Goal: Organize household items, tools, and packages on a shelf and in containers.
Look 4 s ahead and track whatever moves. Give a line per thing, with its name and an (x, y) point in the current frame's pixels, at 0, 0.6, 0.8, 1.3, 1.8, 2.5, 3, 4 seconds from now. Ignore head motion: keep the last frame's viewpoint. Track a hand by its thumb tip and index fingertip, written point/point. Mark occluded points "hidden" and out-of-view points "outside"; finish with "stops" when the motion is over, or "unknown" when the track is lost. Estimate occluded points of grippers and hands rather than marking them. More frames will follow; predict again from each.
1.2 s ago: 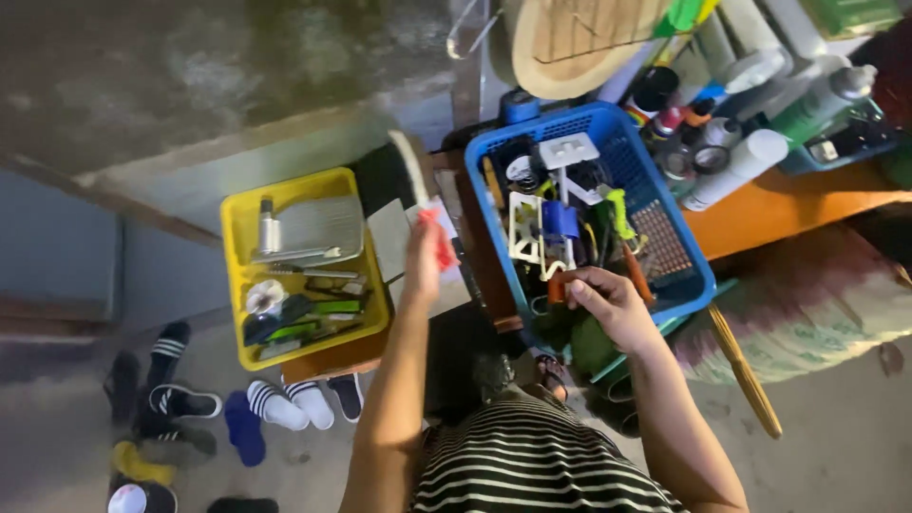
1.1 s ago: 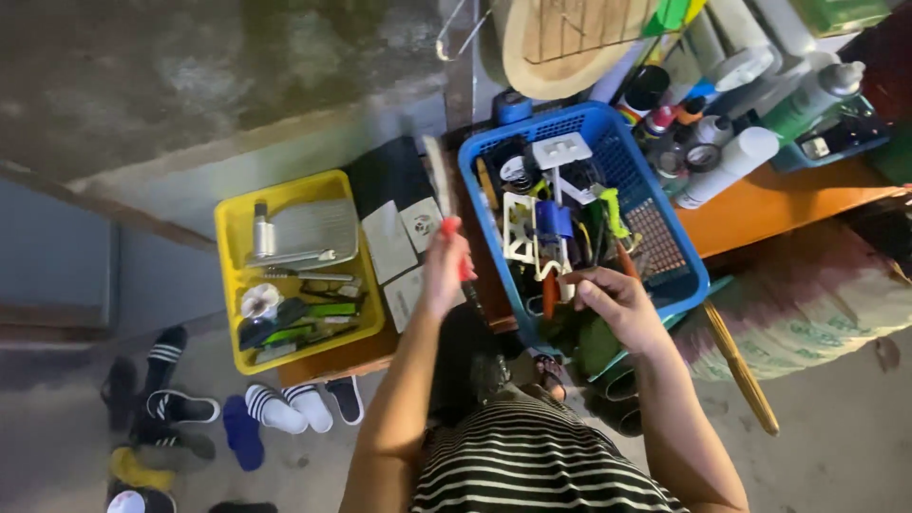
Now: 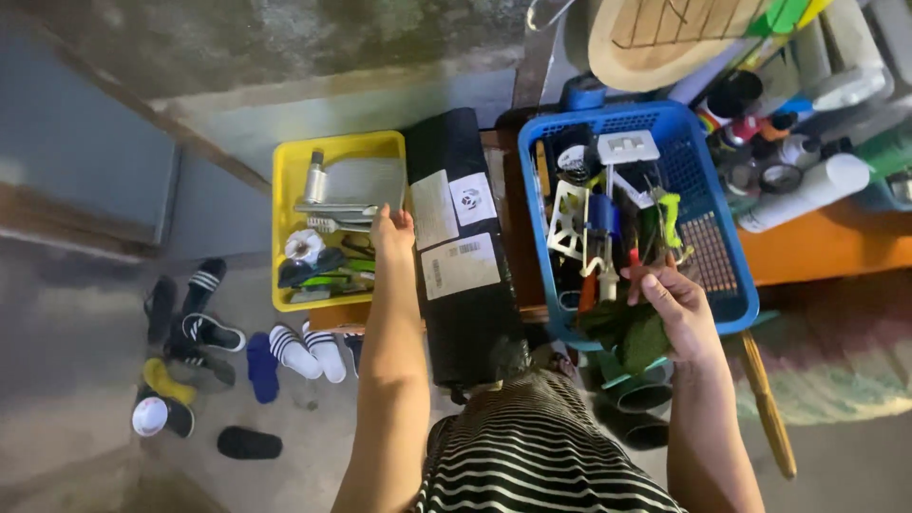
gray ribbed metal tray: (356, 188) (391, 245) (372, 368) (394, 504) (411, 353) hidden hidden hidden
dark green cloth: (630, 332) (602, 409) (609, 467) outside (553, 410) (570, 328) (763, 259) (781, 347)
blue plastic basket of tools: (634, 221) (634, 221) (634, 221) (634, 221) (634, 221) (634, 221) (634, 221) (646, 262)
left hand: (384, 207)/(385, 207) (390, 293)/(384, 280) (381, 404)/(374, 374) outside/(391, 494) (419, 365)/(418, 355) (388, 334)/(388, 331) (432, 280)/(418, 266) (544, 293)/(532, 270)
right hand: (648, 278)/(635, 287) (616, 357)/(599, 349) (614, 411)/(599, 406) (581, 476)/(569, 476) (560, 363)/(550, 363) (602, 275)/(585, 276) (821, 220)/(809, 223) (746, 310)/(748, 294)

